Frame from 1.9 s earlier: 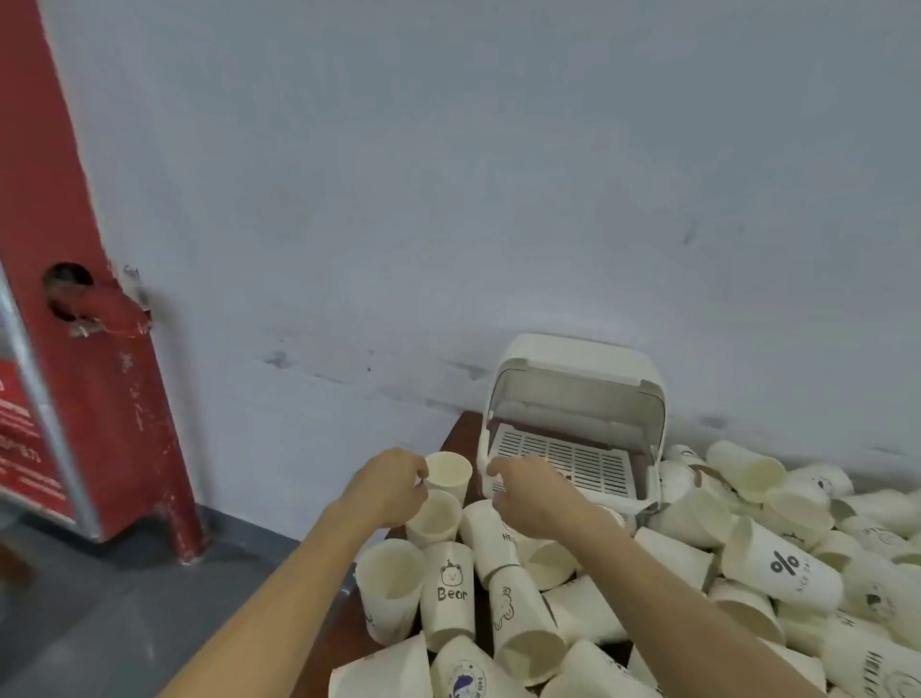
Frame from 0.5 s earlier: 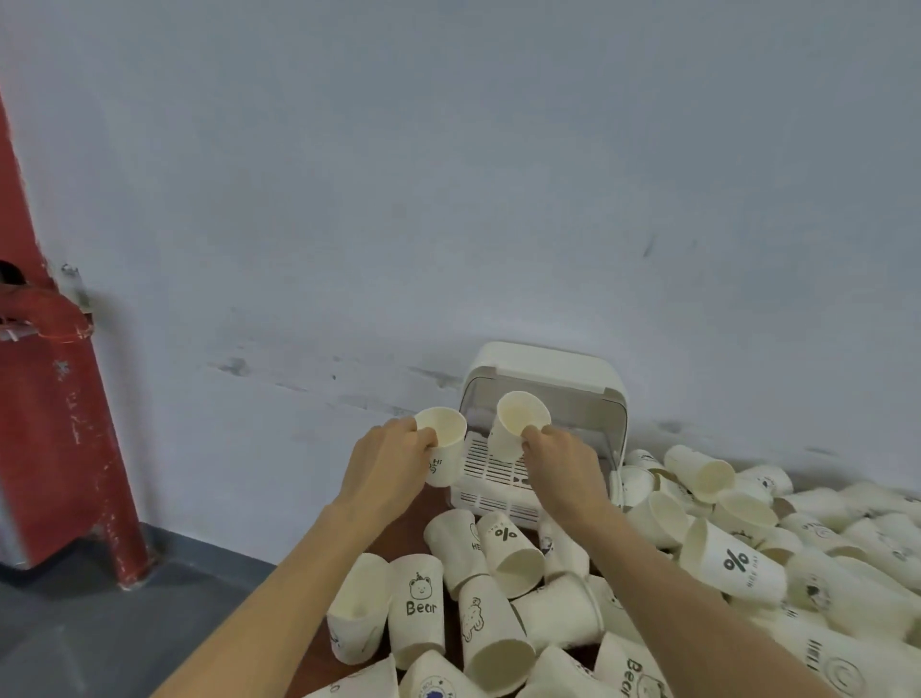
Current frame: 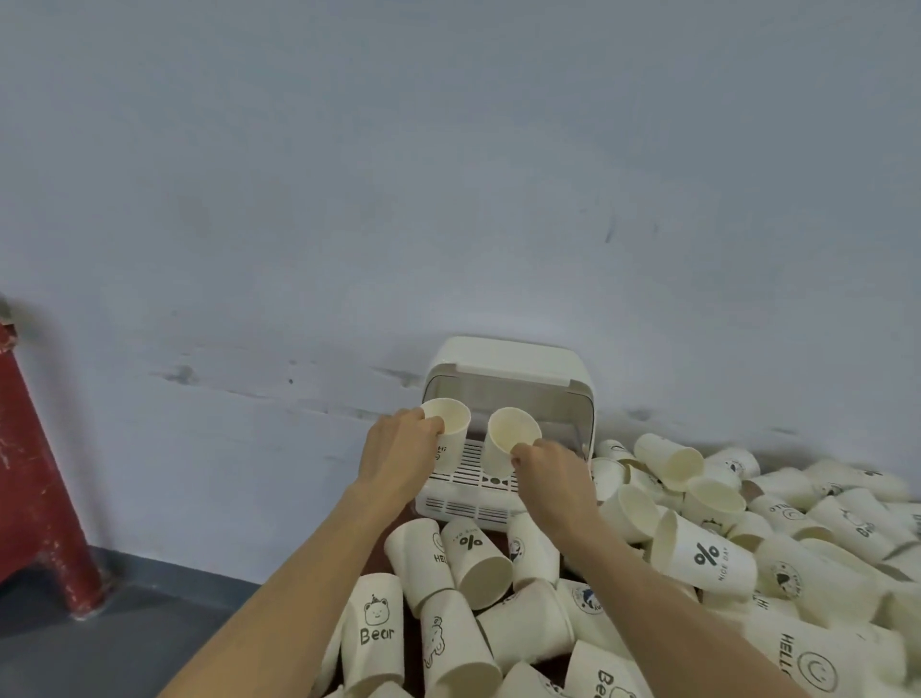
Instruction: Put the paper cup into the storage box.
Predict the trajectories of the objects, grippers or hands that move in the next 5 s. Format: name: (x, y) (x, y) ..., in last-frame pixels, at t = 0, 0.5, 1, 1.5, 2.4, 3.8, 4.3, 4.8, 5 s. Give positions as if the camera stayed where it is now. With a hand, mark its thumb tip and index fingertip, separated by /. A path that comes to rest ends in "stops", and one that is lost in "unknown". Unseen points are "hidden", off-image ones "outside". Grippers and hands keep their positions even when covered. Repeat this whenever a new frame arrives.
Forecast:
white paper cup: (446, 433) (444, 459) (445, 462) stops
white paper cup: (508, 440) (494, 465) (490, 469) stops
paper cup with HELLO print: outside outside outside outside outside outside outside (411, 622) (442, 603)
paper cup with blue logo: hidden hidden hidden outside outside outside outside (492, 627) (503, 583)
left hand: (423, 437)/(433, 435) (416, 462)/(427, 460) (415, 468)/(423, 468) (420, 462)/(413, 453) (357, 626)/(399, 586) outside outside/(319, 688) (381, 614)/(393, 595) (409, 561)/(411, 557)
right hand: (527, 468)/(525, 474) (521, 481)/(513, 478) (511, 494)/(507, 479) (503, 498)/(508, 481) (531, 640)/(506, 601) outside outside (516, 691)/(524, 693) (528, 626)/(526, 606)

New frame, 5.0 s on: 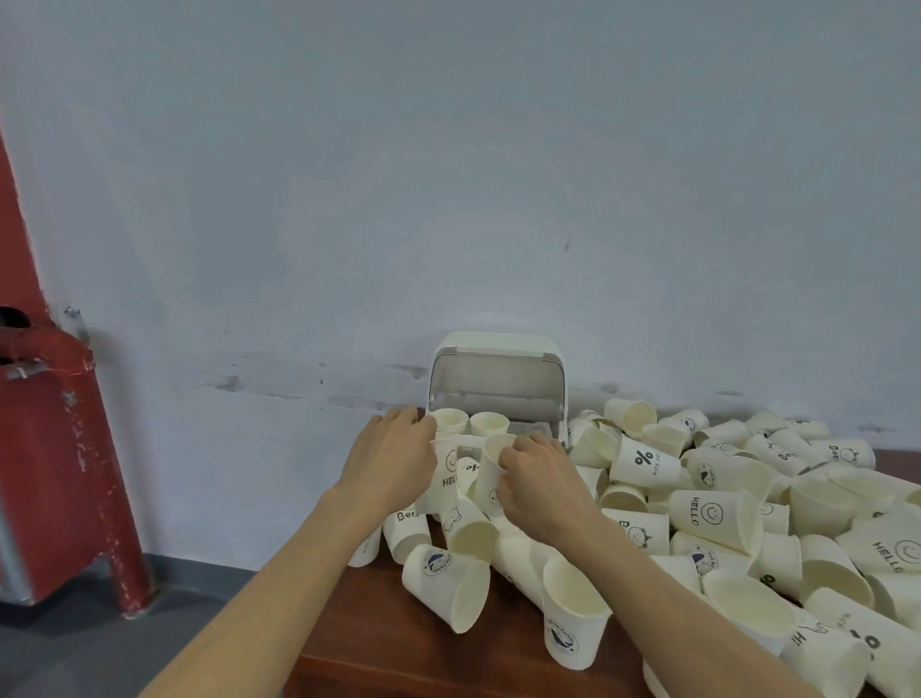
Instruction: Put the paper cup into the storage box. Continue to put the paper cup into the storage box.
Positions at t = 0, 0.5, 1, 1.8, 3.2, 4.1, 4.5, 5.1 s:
paper cup with HELLO print: (450, 468) (443, 391) (452, 394) (448, 415) stops
paper cup with blue logo: (494, 474) (500, 407) (493, 395) (493, 417) stops
paper cup with line drawing: (366, 547) (366, 547) (366, 547) (366, 547) (366, 547) (371, 477) (396, 409) (449, 393)
paper cup with Bear print: (406, 528) (406, 528) (406, 528) (406, 528) (406, 528) (395, 469) (436, 419) (491, 399)
left hand: (428, 432)/(429, 436) (434, 385)/(434, 388) (441, 401)/(441, 405) (439, 427)/(447, 404) (373, 451)/(361, 467) (364, 444)/(369, 444) (392, 440)/(394, 430) (431, 425)/(439, 415)
right hand: (505, 473)/(506, 468) (513, 431)/(510, 432) (507, 420)/(502, 419) (509, 434)/(500, 414) (415, 473)/(415, 474) (405, 443)/(399, 448) (452, 414)/(441, 416) (503, 396)/(498, 395)

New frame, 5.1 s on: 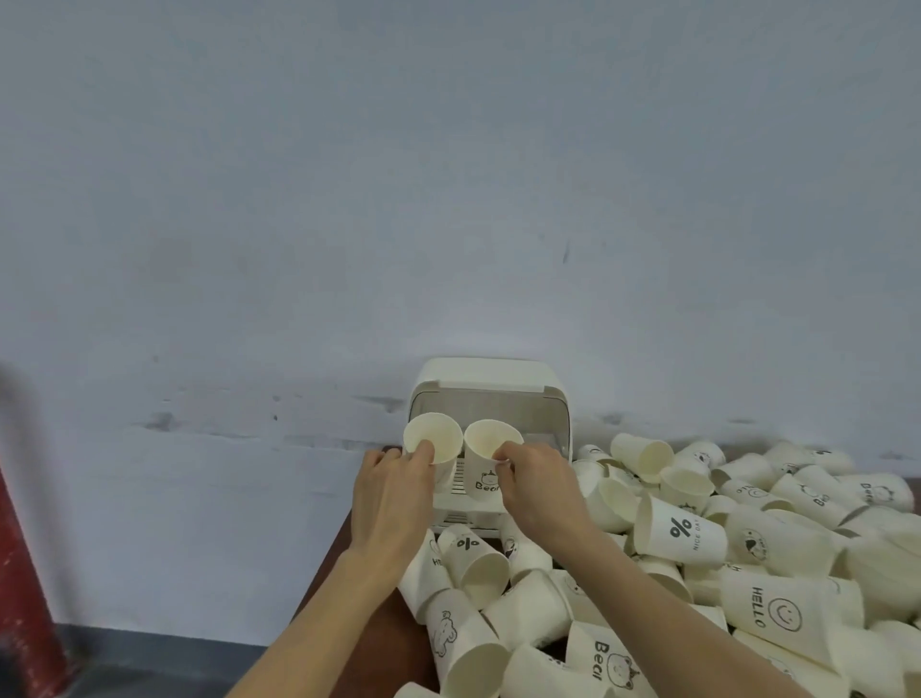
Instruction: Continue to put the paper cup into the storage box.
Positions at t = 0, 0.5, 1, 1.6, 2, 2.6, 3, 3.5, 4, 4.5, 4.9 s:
paper cup with line drawing: (433, 446) (437, 415) (435, 437) (436, 468) stops
paper cup with Bear print: (489, 458) (512, 430) (490, 447) (487, 470) stops
white printed paper cup: (609, 505) (609, 505) (609, 505) (609, 505) (609, 505) (609, 505) (609, 505) (623, 506) (622, 494) (594, 435) (512, 412)
white printed paper cup: hidden hidden hidden hidden hidden hidden hidden (692, 474) (718, 470) (665, 453) (586, 434)
left hand: (412, 496)/(423, 486) (419, 450)/(427, 445) (420, 461)/(426, 460) (420, 466)/(430, 471) (429, 467)/(437, 440) (475, 489)/(481, 490) (544, 490)/(552, 487) (592, 492)/(620, 474) (597, 496)/(607, 497) (564, 459)/(571, 456) (498, 414)/(501, 418)
right hand: (506, 456)/(498, 452) (530, 428)/(521, 428) (514, 448)/(503, 450) (514, 476)/(499, 474) (503, 483)/(490, 456) (605, 489)/(593, 487) (670, 511)/(660, 515) (714, 489)/(698, 497) (736, 501)/(713, 500) (687, 474)/(667, 467) (604, 459)/(591, 447)

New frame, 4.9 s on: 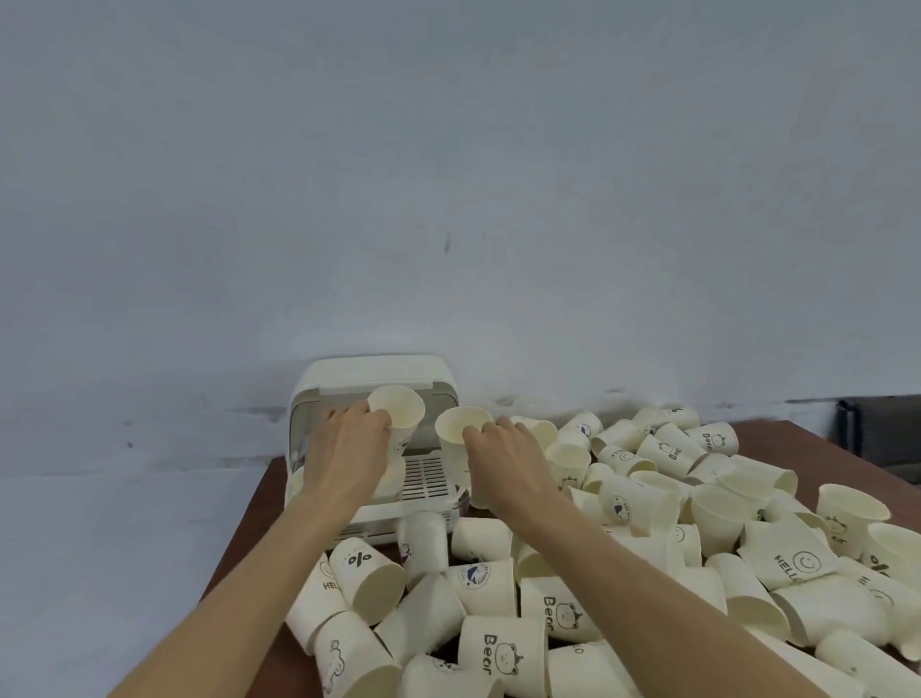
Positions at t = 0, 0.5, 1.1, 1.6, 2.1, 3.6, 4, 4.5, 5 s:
white printed paper cup: (394, 419) (323, 434) (315, 462) (318, 476) (319, 478) (318, 488) stops
white printed paper cup: (460, 440) (396, 425) (375, 452) (374, 469) (371, 470) (378, 481) stops
paper cup with blue logo: hidden hidden hidden hidden hidden outside outside outside (519, 691)
paper cup with HELLO smiley: (687, 690) (687, 690) (687, 690) (687, 690) (687, 690) (687, 690) outside outside outside
left hand: (379, 423)/(385, 425) (305, 449)/(314, 454) (282, 479)/(298, 471) (281, 497)/(304, 478) (294, 500)/(308, 453) (566, 586)/(580, 571) (548, 687)/(544, 690) outside (530, 658)/(506, 665)
right hand: (487, 456)/(474, 444) (435, 466)/(423, 459) (411, 466)/(397, 462) (399, 480)/(389, 467) (394, 487)/(382, 462) (674, 586)/(652, 555) outside outside (583, 684)/(616, 694)

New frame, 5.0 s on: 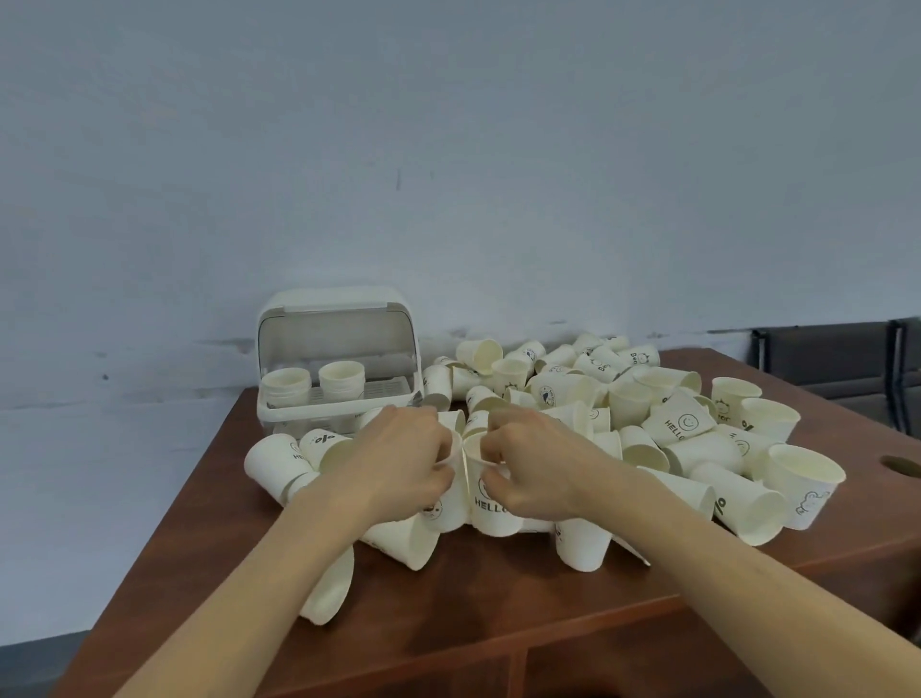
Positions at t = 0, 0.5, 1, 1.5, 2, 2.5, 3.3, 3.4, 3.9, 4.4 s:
paper cup with blue logo: (448, 489) (408, 411) (333, 386) (270, 328) (283, 339) (289, 361) (283, 377) stops
paper cup with HELLO smiley: (492, 488) (454, 410) (406, 382) (359, 344) (341, 356) (341, 374) stops
left hand: (451, 452)/(434, 462) (405, 390)/(393, 399) (320, 368)/(314, 377) (267, 319)/(267, 323) (281, 327)/(280, 338) (278, 350)/(285, 359) (295, 394)/(302, 380) (298, 401)/(306, 393) (313, 476)/(326, 456) (270, 613)/(335, 579)
right hand: (488, 464)/(512, 469) (455, 392)/(472, 402) (408, 385)/(411, 386) (362, 343)/(358, 344) (360, 352)/(354, 356) (367, 378)/(357, 375) (360, 383)/(350, 375) (366, 388)/(356, 384) (404, 458)/(387, 437) (395, 531)/(420, 521)

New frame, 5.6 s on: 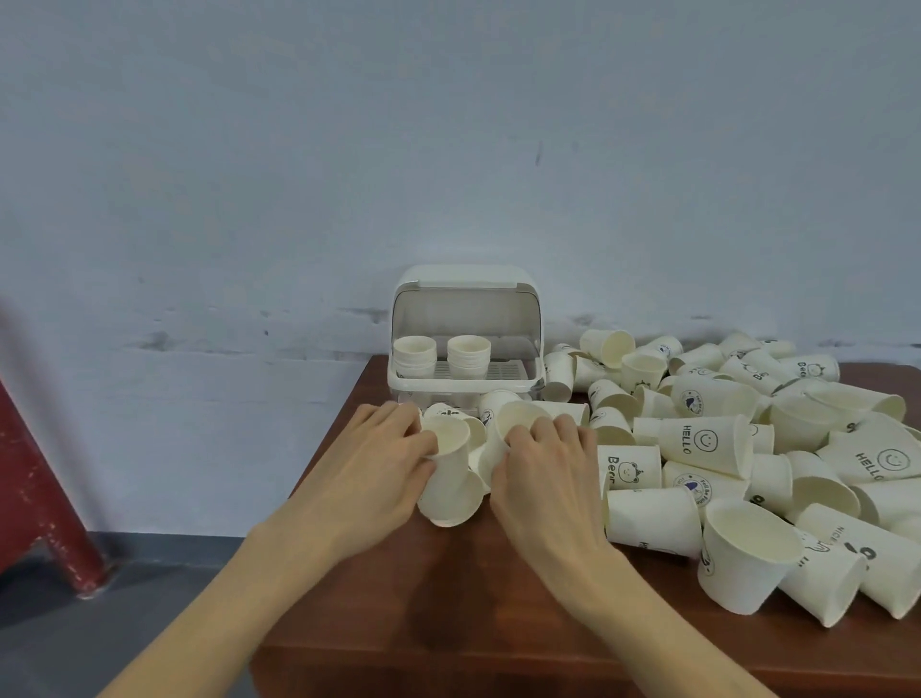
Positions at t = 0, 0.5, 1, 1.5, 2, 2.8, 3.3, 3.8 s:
paper cup with blue logo: (445, 455) (444, 385) (418, 341) (412, 309) (413, 331) (417, 350) (416, 344) (419, 337)
plain white paper cup: (509, 440) (515, 364) (495, 315) (472, 324) (466, 347) (465, 348) (464, 341) (470, 340)
left hand: (433, 457)/(422, 470) (429, 364)/(427, 378) (411, 317)/(417, 322) (403, 299)/(406, 310) (402, 312)/(410, 321) (400, 347)/(408, 359) (409, 354)/(415, 336) (483, 366)/(488, 343)
right hand: (523, 481)/(523, 479) (533, 392)/(528, 389) (510, 328)/(506, 330) (491, 326)/(480, 329) (486, 347)/(480, 346) (477, 362)/(471, 357) (482, 363)/(477, 356) (546, 365)/(539, 360)

